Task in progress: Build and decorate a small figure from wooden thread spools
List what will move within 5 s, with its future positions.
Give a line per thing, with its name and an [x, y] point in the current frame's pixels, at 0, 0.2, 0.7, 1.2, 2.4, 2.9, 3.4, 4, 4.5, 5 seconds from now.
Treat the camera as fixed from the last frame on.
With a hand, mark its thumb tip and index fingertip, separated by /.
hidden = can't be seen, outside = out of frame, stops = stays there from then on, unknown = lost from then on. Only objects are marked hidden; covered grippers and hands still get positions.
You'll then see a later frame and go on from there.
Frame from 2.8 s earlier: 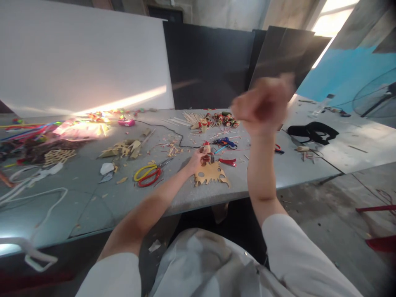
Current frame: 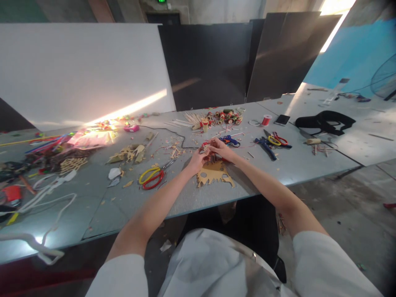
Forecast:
red-handled small tool: [229, 160] [229, 160] [229, 160] [229, 160] [229, 160] [229, 160] [229, 160] [229, 160] [225, 156] [223, 155]
left hand: [212, 150]/[208, 149] [212, 149]/[208, 149] [212, 149]/[207, 150] [209, 149]/[207, 151] [208, 149]/[204, 151] [208, 148]/[202, 153] [207, 149]/[202, 153] [206, 150]/[201, 152] [205, 149]/[201, 153] [197, 144]/[202, 150]
right hand: [209, 147]/[209, 145] [209, 147]/[209, 145] [210, 144]/[210, 144] [203, 126]/[206, 121] [244, 141]/[246, 143] unknown

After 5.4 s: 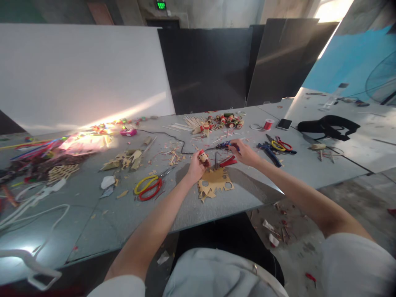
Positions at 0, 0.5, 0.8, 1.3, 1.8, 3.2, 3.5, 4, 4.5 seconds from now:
small wooden spool figure with red top: [204, 158] [203, 157] [206, 152] [207, 151] stops
light blue pencil: [226, 148] [236, 142] [229, 132] [223, 148] [227, 158] [228, 158] [235, 153] [235, 159] [235, 159]
left hand: [200, 151]/[205, 155] [200, 149]/[204, 153] [205, 146]/[209, 149] [205, 146]/[210, 148] [207, 146]/[210, 150] [206, 147]/[211, 150] [206, 147]/[212, 150] [209, 148]/[213, 152] [210, 147]/[213, 151]
right hand: [231, 148]/[229, 145] [252, 133]/[238, 139] [244, 125]/[230, 130] [222, 148]/[218, 143] [218, 151]/[212, 148] [213, 150]/[209, 149] [216, 149]/[213, 149] [214, 153]/[216, 154] [213, 153]/[215, 155]

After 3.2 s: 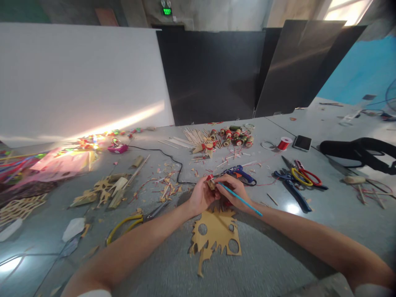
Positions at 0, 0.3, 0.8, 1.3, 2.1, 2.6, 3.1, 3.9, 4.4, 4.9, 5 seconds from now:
light blue pencil: [240, 199] [250, 193] [248, 200] stops
right hand: [219, 186]/[214, 182] [223, 185]/[219, 183] [221, 189]/[222, 189] [219, 188]/[222, 189] [220, 188]/[221, 190] [220, 189]/[221, 190] stops

